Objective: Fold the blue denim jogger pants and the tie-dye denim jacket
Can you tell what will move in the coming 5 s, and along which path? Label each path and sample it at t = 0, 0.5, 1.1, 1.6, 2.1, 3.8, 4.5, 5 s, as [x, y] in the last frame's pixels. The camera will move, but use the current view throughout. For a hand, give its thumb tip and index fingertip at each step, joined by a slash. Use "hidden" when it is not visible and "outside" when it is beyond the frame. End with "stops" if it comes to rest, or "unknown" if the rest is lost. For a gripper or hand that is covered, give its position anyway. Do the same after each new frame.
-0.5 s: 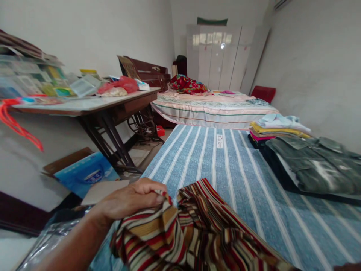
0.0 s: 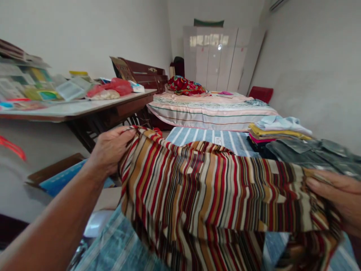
red and brown striped long-sleeve shirt: [217, 207] [209, 163] [210, 166] [209, 163] [206, 173] hidden [211, 173] [210, 170]
right hand: [297, 185]/[287, 170] [241, 133]/[243, 130] [231, 214]/[225, 200] [231, 197]/[227, 200] [244, 205]/[241, 207] [285, 158]/[285, 159] [262, 191]/[262, 194] [272, 208]/[271, 204]

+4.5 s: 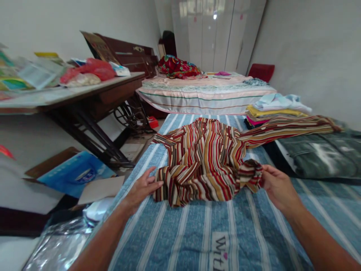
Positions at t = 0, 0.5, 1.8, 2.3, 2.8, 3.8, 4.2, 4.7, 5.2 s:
red and brown striped long-sleeve shirt: [204, 158] [204, 155] [198, 149] [201, 167] [200, 167] [202, 159] [203, 162] [201, 166] [198, 168]
left hand: [165, 180]/[158, 167] [147, 172]/[148, 165] [147, 146]/[145, 140] [138, 220]/[136, 212] unknown
right hand: [255, 172]/[255, 175] [263, 187]/[263, 183] [211, 183]/[211, 191] [203, 254]/[202, 262] [236, 194]/[228, 190] [220, 173]/[226, 182] [220, 189]/[223, 196] [221, 216]/[214, 213] [218, 215]/[221, 221]

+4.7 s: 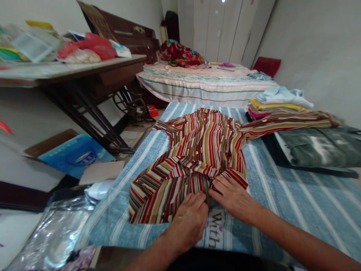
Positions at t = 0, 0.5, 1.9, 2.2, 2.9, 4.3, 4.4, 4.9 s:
red and brown striped long-sleeve shirt: [200, 152] [198, 152] [202, 154] [204, 156] [205, 156] [203, 164] stops
left hand: [204, 213]/[208, 211] [205, 224]/[207, 224] [198, 212]/[207, 211] [199, 216]/[207, 214] [200, 219]/[204, 222] [140, 202]/[143, 197] [134, 202]/[137, 198] [129, 214]/[130, 197]
right hand: [217, 196]/[210, 194] [215, 193]/[217, 199] [270, 204]/[265, 205] [259, 200]/[257, 193] [265, 202]/[263, 193] [208, 227]/[202, 230] [209, 227]/[202, 230] [210, 231]/[201, 228]

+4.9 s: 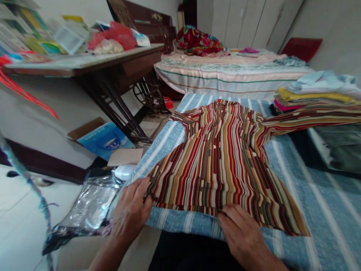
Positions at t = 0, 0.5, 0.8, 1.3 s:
right hand: [226, 221]/[217, 217] [236, 208]/[232, 212] [243, 212]/[238, 216] [239, 208]/[236, 213]

